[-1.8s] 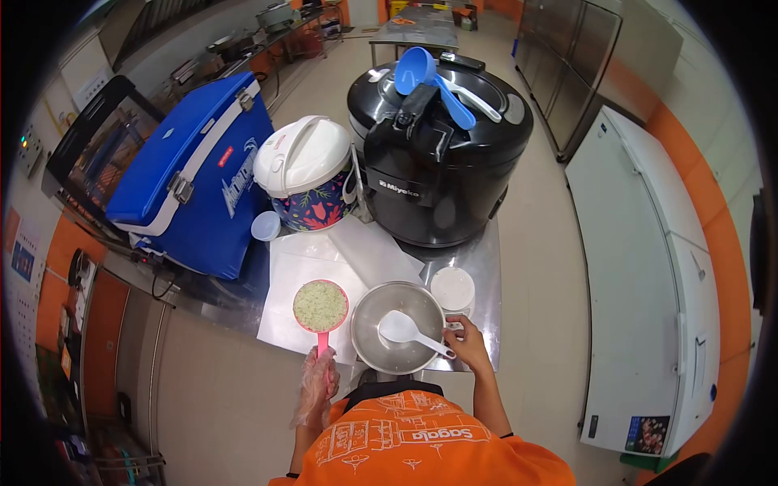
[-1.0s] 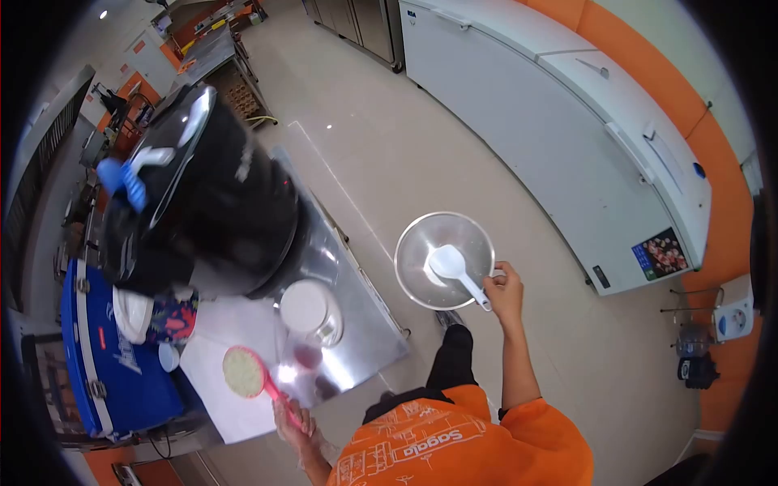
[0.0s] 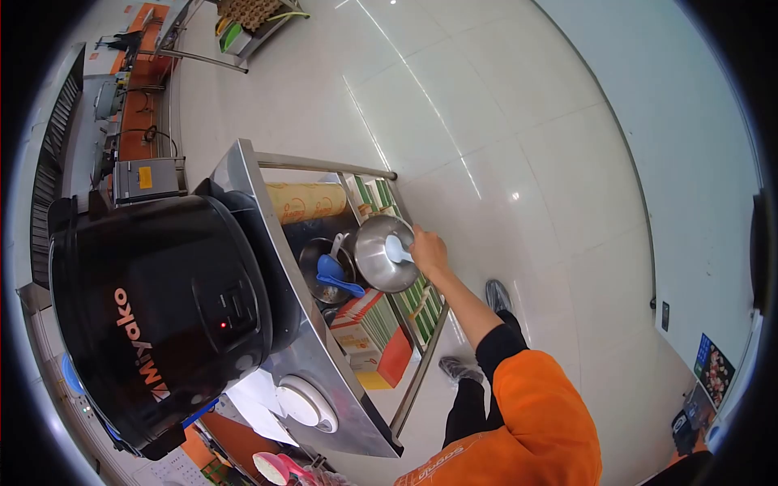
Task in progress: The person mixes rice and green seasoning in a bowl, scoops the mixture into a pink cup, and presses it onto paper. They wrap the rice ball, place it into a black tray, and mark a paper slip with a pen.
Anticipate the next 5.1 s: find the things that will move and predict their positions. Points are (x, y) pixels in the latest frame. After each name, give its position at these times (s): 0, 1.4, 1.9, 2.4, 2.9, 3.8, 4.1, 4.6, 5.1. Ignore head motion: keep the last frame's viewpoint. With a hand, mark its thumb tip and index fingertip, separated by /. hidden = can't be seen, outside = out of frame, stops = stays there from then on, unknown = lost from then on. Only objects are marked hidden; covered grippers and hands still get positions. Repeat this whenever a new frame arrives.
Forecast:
steel mixing bowl: (387, 253) (356, 262) (350, 269) hidden hidden hidden hidden hidden hidden
white rice paddle: (397, 250) (364, 263) (358, 273) hidden hidden hidden hidden hidden hidden
pink measuring cup: (272, 468) (279, 469) (277, 471) outside (282, 454) (247, 466) (238, 438) (236, 423) (241, 416)
white wrapping paper sheet: (258, 395) (258, 395) (258, 395) (258, 395) (244, 380) (256, 398) (255, 406) (249, 409) (268, 399)
green seasoned rice ball: (269, 468) (275, 469) (275, 468) (292, 479) (289, 441) (255, 458) (244, 429) hidden hidden
left hand: (296, 475)/(313, 480) (304, 479)/(319, 482) (307, 481)/(316, 478) outside (211, 410)/(205, 398) (237, 429)/(235, 429) (240, 437)/(239, 436) (234, 442)/(235, 437) (248, 426)/(236, 416)
right hand: (413, 245)/(416, 236) (380, 259)/(381, 245) (422, 271)/(424, 268) outside/(299, 485) (308, 451)/(309, 457) (273, 467)/(273, 468) (257, 440)/(260, 444) (252, 427)/(257, 428) (262, 421)/(262, 423)

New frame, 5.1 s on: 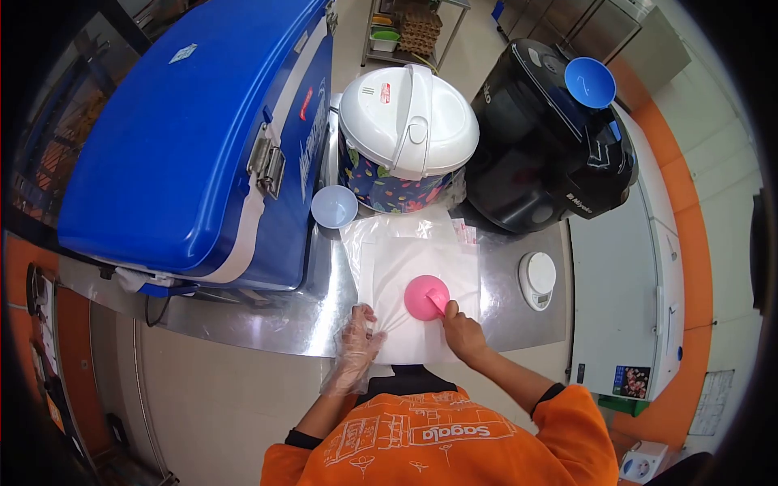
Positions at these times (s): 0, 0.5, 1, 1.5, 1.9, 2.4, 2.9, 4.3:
pink measuring cup: (427, 298) (428, 298) (435, 297) (556, 263) stops
white wrapping paper sheet: (419, 304) (423, 302) (420, 295) (415, 291) (419, 302) (412, 302) (415, 305) (410, 287)
left hand: (385, 334)/(370, 312) (382, 334)/(362, 316) (375, 321)/(361, 306) (372, 253)/(383, 235) (405, 299)/(399, 288) (421, 360)/(414, 348) (394, 343)/(393, 333) (362, 284)/(349, 270)
right hand: (441, 317)/(453, 315) (446, 314)/(457, 310) (451, 316)/(460, 309) (552, 292)/(550, 287) (546, 286)/(547, 288) (479, 325)/(485, 327) (490, 298)/(492, 303) (467, 260)/(474, 249)

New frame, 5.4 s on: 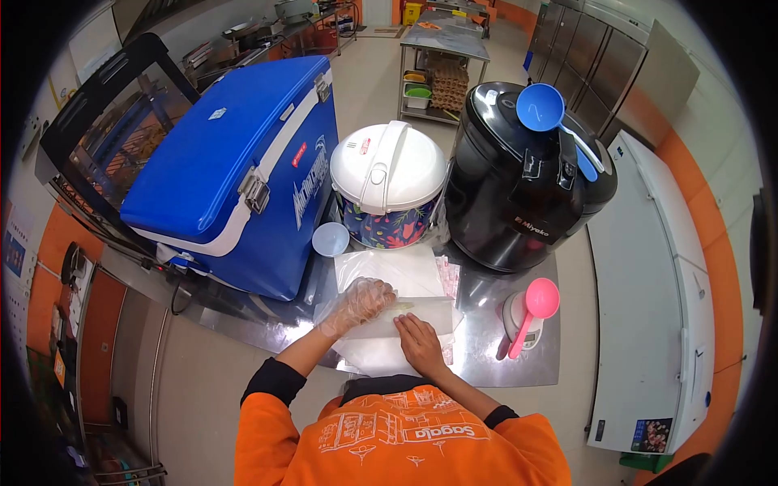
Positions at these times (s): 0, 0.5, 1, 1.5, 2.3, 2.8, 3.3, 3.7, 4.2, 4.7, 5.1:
white wrapping paper sheet: (399, 316) (401, 318) (397, 318) (395, 320) (396, 314) (395, 317) (397, 316) (396, 319) (343, 345) (196, 411) (160, 438)
green seasoned rice ball: (401, 311) (399, 314) (397, 317) (395, 320) (396, 314) (395, 317) (397, 316) (396, 318) (341, 346) (194, 414) (157, 440)
left hand: (387, 303)/(391, 297) (380, 322)/(397, 313) (369, 323)/(377, 310) (370, 328)/(371, 322) (374, 310)/(367, 298) (371, 327)/(371, 322) (374, 310)/(368, 302) (376, 320)/(373, 312) (317, 347)/(318, 324) (199, 434)/(192, 424) (164, 455)/(165, 453)
right hand: (406, 336)/(398, 319) (421, 328)/(425, 312) (421, 320)/(418, 317) (424, 327)/(418, 317) (421, 312)/(425, 294) (424, 327)/(417, 319) (418, 320)/(426, 311) (416, 317)/(418, 310) (367, 336)/(366, 307) (209, 395)/(201, 391) (159, 416)/(159, 422)

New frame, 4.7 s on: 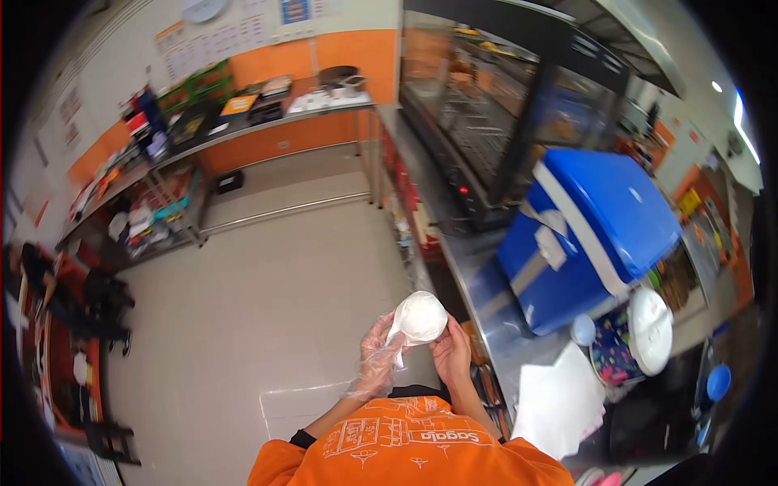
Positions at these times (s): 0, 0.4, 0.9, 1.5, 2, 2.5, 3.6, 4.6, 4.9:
white wrapping paper sheet: (421, 317) (331, 279) (282, 202) (247, 153) (249, 129) (256, 115) stops
green seasoned rice ball: (421, 317) (331, 279) (282, 202) (247, 153) (249, 129) (256, 115) stops
left hand: (404, 333)/(398, 316) (313, 289)/(308, 286) (256, 195)/(273, 200) (232, 140)/(243, 149) (238, 113)/(242, 116) (255, 102)/(253, 105) (256, 111)/(258, 102) (206, 125)/(203, 129) (185, 157)/(181, 161)
right hand: (451, 324)/(441, 311) (349, 263)/(339, 264) (284, 175)/(277, 182) (244, 128)/(243, 135) (251, 114)/(252, 118) (273, 98)/(275, 96) (276, 98)/(275, 94) (226, 114)/(226, 112) (215, 123)/(218, 124)

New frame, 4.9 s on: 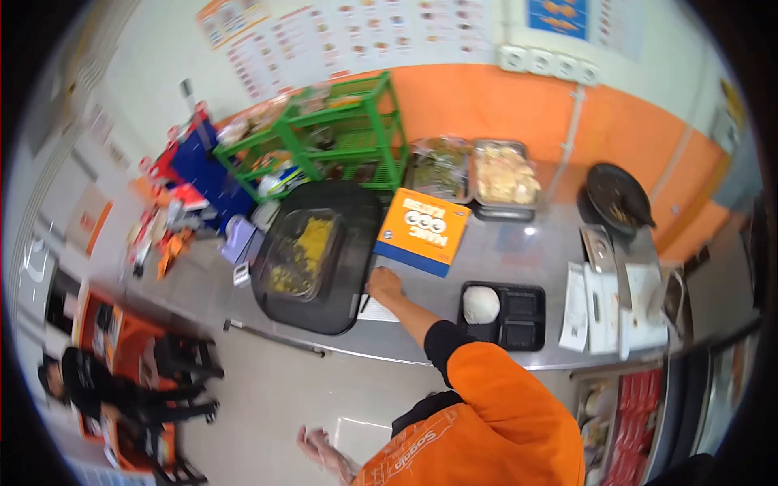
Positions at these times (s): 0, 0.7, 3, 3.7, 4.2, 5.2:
black pen: (367, 296) (621, 300) hidden hidden hidden hidden
left hand: (314, 434)/(303, 428) (523, 295)/(522, 298) (344, 391)/(353, 384) outside (313, 480)/(315, 475) outside/(331, 484)
right hand: (371, 279)/(375, 277) (607, 305)/(606, 297) (487, 268)/(494, 266) (322, 402)/(331, 400) (327, 411)/(343, 406) (362, 375)/(373, 368)

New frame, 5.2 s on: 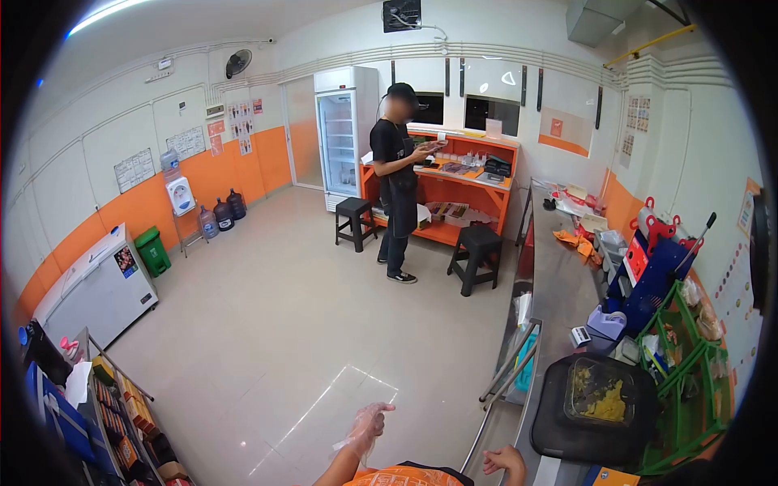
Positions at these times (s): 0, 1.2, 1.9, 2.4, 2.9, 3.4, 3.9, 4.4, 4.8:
left hand: (383, 404)/(390, 408) outside unknown

